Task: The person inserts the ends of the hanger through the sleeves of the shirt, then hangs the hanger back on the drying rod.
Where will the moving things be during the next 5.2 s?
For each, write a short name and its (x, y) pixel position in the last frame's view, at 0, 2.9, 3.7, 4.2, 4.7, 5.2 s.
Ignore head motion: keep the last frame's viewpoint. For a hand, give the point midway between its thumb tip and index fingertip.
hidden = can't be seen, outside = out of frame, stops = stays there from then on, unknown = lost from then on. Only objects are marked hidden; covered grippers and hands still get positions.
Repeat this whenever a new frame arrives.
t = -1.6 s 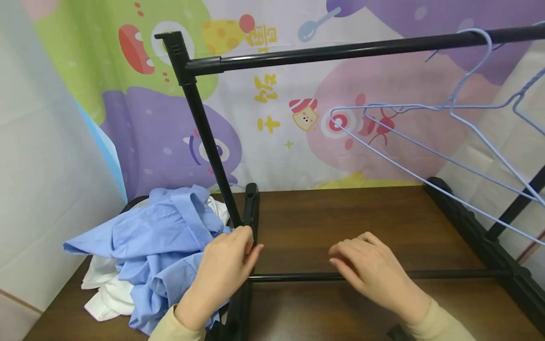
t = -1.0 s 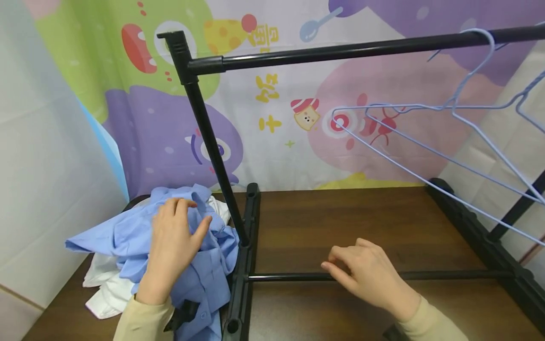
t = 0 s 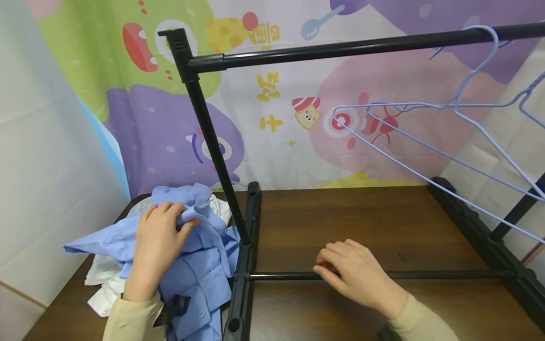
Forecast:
light blue collared shirt: (189, 254) (221, 261) (256, 254) (230, 252) (231, 254) (214, 250)
left hand: (195, 218) (205, 259) (248, 223) (304, 241) (302, 230) (280, 211)
right hand: (311, 263) (317, 202) (357, 181) (315, 188) (315, 197) (285, 209)

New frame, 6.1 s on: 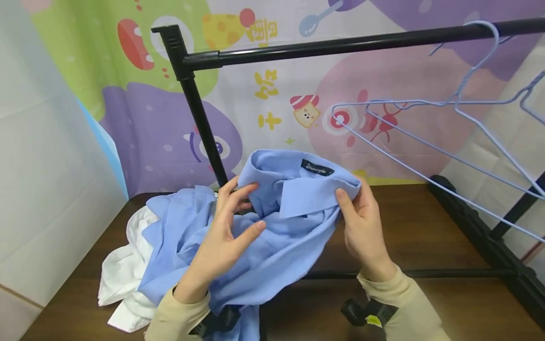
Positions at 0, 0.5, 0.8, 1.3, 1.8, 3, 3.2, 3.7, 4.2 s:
light blue collared shirt: (260, 251) (265, 252) (269, 256) (279, 265) (279, 266) (262, 263) (265, 263) (281, 258) (294, 263)
left hand: (259, 202) (250, 199) (254, 205) (263, 203) (259, 200) (234, 187) (231, 187) (227, 188) (240, 195)
right hand: (331, 180) (345, 166) (341, 173) (349, 172) (344, 188) (305, 258) (319, 239) (352, 210) (361, 211)

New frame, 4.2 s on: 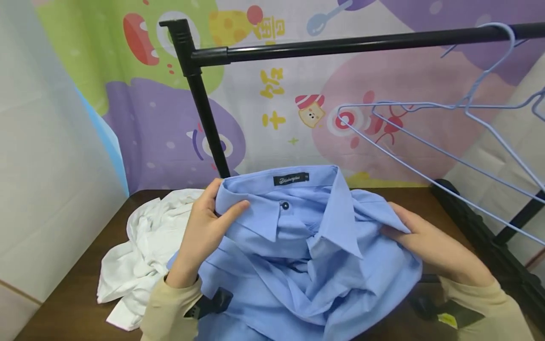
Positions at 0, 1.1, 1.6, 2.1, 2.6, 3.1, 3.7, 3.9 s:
left hand: (244, 194) (249, 207) (260, 201) (258, 199) (259, 195) (258, 196) (261, 199) (261, 200)
right hand: (366, 213) (324, 206) (334, 198) (344, 192) (339, 194) (394, 148) (460, 95) (456, 92)

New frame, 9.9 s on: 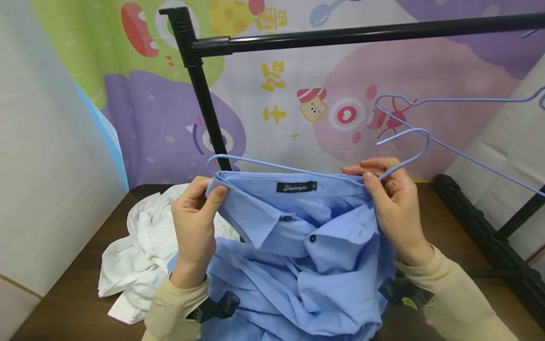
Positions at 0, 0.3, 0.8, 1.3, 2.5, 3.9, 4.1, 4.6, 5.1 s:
light blue collared shirt: (298, 265) (299, 268) (301, 268) (302, 267) (315, 268) (311, 277) (311, 280) (310, 267) hidden
light blue wire hanger: (349, 180) (352, 187) (355, 191) (354, 196) (358, 181) (334, 206) (337, 210) (315, 188) hidden
left hand: (227, 184) (226, 183) (225, 181) (226, 181) (262, 195) (284, 215) (283, 216) (264, 199) unknown
right hand: (356, 170) (358, 177) (363, 181) (360, 186) (347, 163) (324, 186) (336, 192) (337, 191) unknown

